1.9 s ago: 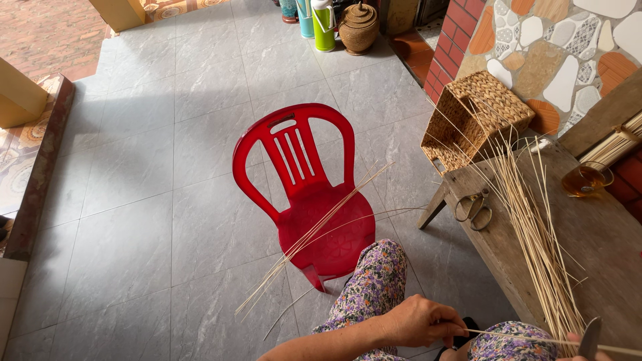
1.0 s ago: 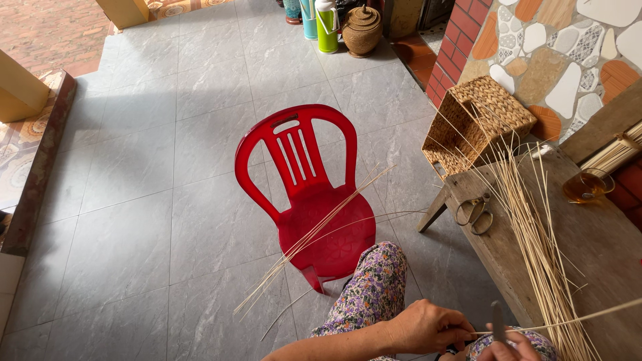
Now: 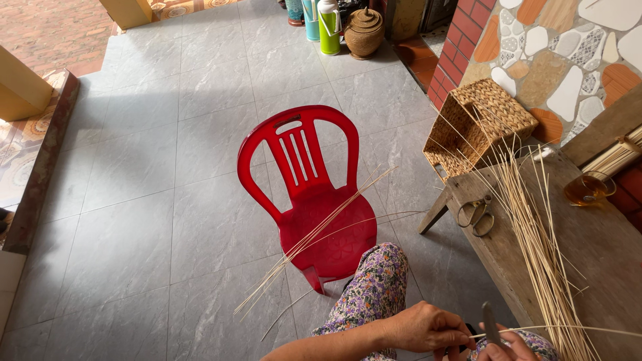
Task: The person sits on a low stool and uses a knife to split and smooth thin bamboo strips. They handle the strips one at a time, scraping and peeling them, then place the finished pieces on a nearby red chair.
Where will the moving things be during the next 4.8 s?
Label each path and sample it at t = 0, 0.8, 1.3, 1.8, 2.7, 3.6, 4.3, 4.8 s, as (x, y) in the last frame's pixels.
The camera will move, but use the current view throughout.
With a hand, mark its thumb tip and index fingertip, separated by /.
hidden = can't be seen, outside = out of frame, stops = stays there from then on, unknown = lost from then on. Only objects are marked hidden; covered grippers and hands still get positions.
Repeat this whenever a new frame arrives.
black-handled knife: (492, 329) (494, 335) (524, 337) (541, 337) (591, 344) (561, 336) (508, 326) (579, 343)
thin bamboo strip: (507, 330) (500, 340) (494, 341) (485, 339) (476, 340) (485, 335) (485, 328) (449, 328)
left hand: (464, 339)/(468, 346) (475, 341)/(475, 348) (465, 341)/(465, 352) (456, 338)/(458, 349) (435, 338)/(437, 339) (444, 334)/(449, 341) (465, 331)/(467, 341) (430, 325)/(433, 331)
right hand: (486, 339)/(480, 320) (492, 335)/(493, 316) (509, 337)/(497, 324) (524, 330)/(522, 314) (562, 337)/(555, 323) (550, 337)/(543, 325) (503, 337)/(494, 322) (561, 346)/(557, 330)

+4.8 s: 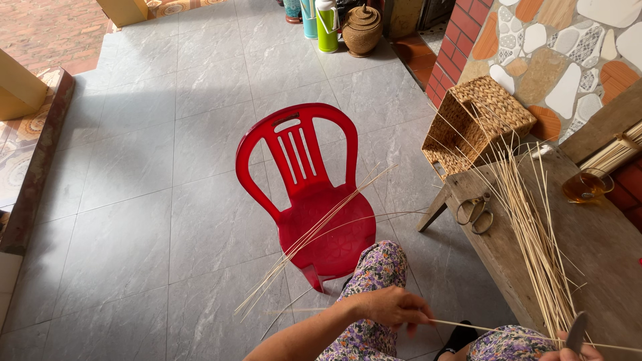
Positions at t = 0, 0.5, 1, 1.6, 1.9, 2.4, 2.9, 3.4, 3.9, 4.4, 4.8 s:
black-handled knife: (575, 337) outside outside outside outside outside outside (573, 299) (584, 301) outside outside
thin bamboo strip: (446, 323) (455, 328) (411, 315) (369, 272) (332, 223) (319, 213) hidden hidden hidden hidden hidden
long bamboo strip: hidden hidden hidden hidden hidden hidden hidden (536, 219) (550, 258) (622, 305) outside
left hand: (428, 320)/(431, 326) (439, 328)/(444, 333) (407, 314)/(408, 322) (359, 274)/(366, 277) (332, 221)/(337, 220) (336, 200)/(337, 198) (339, 212)/(340, 203) (414, 251)/(420, 248) stops
right hand: (556, 340)/(553, 324) (515, 341)/(507, 328) (564, 353)/(555, 341) (574, 360)/(572, 342) (542, 359)/(536, 347) (538, 359)/(532, 349) (528, 349)/(522, 338) (559, 293)/(560, 294) (565, 296)/(568, 296) (626, 322)/(629, 321) outside

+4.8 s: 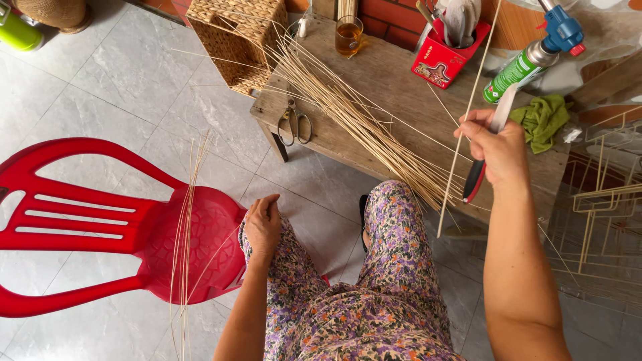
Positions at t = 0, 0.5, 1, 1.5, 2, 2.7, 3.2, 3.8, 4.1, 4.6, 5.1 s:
black-handled knife: (491, 142) (436, 217) (423, 223) (423, 228) (417, 214) (409, 228) (405, 233) (383, 236) (412, 215) (401, 215) (479, 189)
long bamboo strip: (471, 100) (422, 162) (395, 143) (390, 146) (411, 128) (334, 126) (376, 154) (379, 174) (361, 208) (346, 219) (320, 252)
thin curved bamboo sliver: (219, 249) (215, 264) (200, 239) (172, 234) (181, 207) stops
left hand: (273, 202)/(276, 196) (237, 248)/(230, 237) (208, 236)/(208, 237) (175, 239)/(172, 233) (215, 209)/(211, 201) (323, 204)/(329, 199) (329, 236)/(338, 230) (328, 241)/(338, 241) (310, 259)/(320, 260) (319, 249)/(329, 247) (302, 265)/(313, 265)
right hand: (465, 126)/(466, 121) (420, 199)/(419, 196) (404, 204)/(403, 202) (403, 208)/(401, 207) (399, 194)/(399, 193) (412, 187)/(395, 192) (392, 207)/(382, 182) (361, 211)/(350, 202) (394, 185)/(383, 180) (387, 187)/(377, 181) (475, 150)/(469, 141)

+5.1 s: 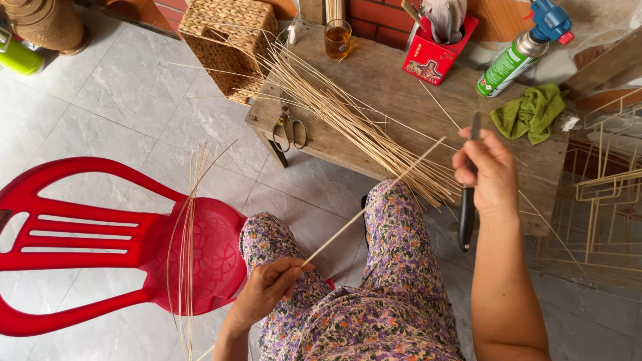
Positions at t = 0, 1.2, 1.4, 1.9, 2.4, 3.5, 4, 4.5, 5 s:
black-handled knife: (470, 180) (398, 228) (386, 235) (428, 214) (436, 253) (452, 217) (381, 254) (400, 232) (448, 205)
long bamboo strip: (317, 253) (324, 217) (351, 210) (333, 242) (313, 230) (317, 238) (329, 238) (329, 241) (319, 244)
left hand: (299, 266)/(311, 267) (301, 247)/(312, 245) (316, 244)/(326, 240) (301, 269)/(312, 268) (284, 267)/(295, 262) (281, 272)/(292, 269) (310, 256)/(320, 256) (308, 261)/(318, 260) (300, 261)/(310, 261)

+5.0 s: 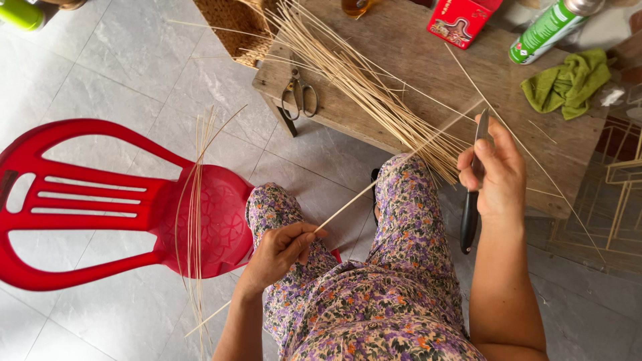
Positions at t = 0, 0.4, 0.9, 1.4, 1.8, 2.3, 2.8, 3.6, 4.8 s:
black-handled knife: (475, 180) (381, 233) (402, 213) (391, 219) (411, 201) (386, 226) stops
long bamboo strip: (333, 217) (359, 196) (356, 197) (399, 159) (396, 162) (424, 132) (425, 140) (450, 126) (468, 113)
left hand: (312, 234)/(323, 234) (334, 221)/(342, 220) (335, 217)/(344, 217) (337, 218)/(344, 218) (327, 226)/(335, 228) (338, 220)/(345, 216) (339, 220)/(344, 218) (346, 213)/(350, 206) (336, 219)/(343, 214)
right hand: (472, 143)/(468, 124) (360, 214)/(349, 205) (387, 187)/(375, 176) (376, 196)/(364, 188) (398, 174)/(386, 173) (375, 199)/(361, 190) (370, 203)/(360, 201) (376, 203)/(365, 193) (374, 201)/(361, 187)

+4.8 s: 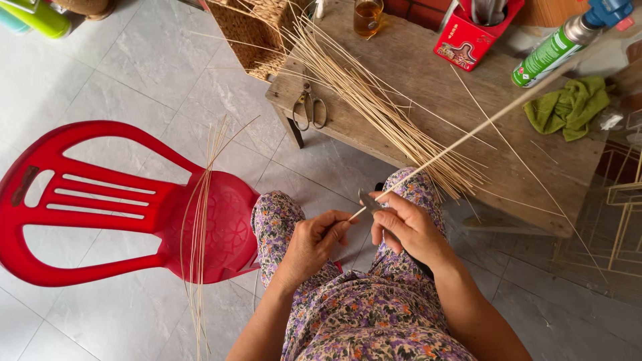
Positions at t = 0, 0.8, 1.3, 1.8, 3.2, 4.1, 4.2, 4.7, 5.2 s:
black-handled knife: (394, 233) (409, 225) (404, 231) (402, 223) (432, 212) (434, 207) (430, 214) (401, 225) (439, 206)
long bamboo strip: (481, 126) (466, 131) (451, 121) (458, 123) (472, 138) (478, 128) (478, 122) (439, 138) (457, 143)
left hand: (346, 223)/(352, 219) (343, 227)/(345, 231) (339, 221)/(343, 225) (342, 224)/(346, 230) (325, 237)/(329, 244) (345, 227)/(345, 216) (345, 222)/(348, 216) (339, 228)/(348, 231) (327, 243)/(331, 239)
right hand: (384, 208)/(372, 193) (396, 199)/(384, 194) (387, 205)/(375, 188) (388, 198)/(377, 194) (416, 185)/(405, 180) (424, 176)/(415, 165) (418, 184)/(409, 164) (384, 201)/(373, 199) (428, 174)/(417, 171)

